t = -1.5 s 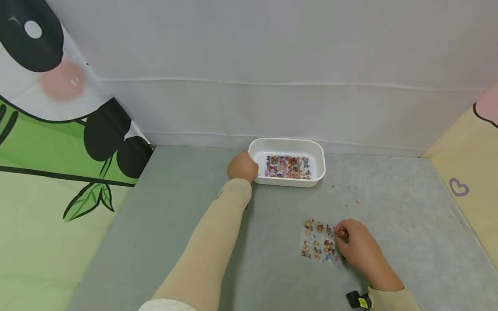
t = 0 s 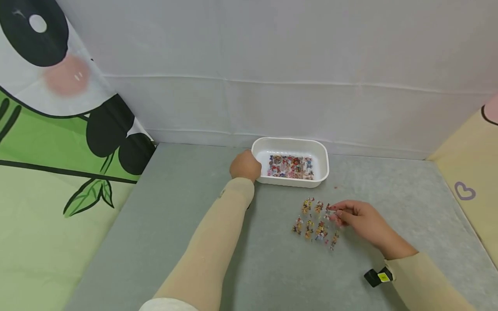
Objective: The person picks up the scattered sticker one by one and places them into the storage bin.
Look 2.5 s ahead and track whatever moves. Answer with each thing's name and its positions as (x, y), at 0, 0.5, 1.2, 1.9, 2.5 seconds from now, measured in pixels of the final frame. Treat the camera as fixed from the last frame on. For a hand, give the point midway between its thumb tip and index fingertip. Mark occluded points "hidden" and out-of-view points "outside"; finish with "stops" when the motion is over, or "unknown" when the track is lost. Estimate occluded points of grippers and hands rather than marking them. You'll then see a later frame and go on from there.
clear cartoon sticker sheet: (318, 223) (313, 202) (298, 175) (295, 158) (291, 159)
right hand: (325, 210) (323, 192) (306, 163) (302, 147) (297, 148)

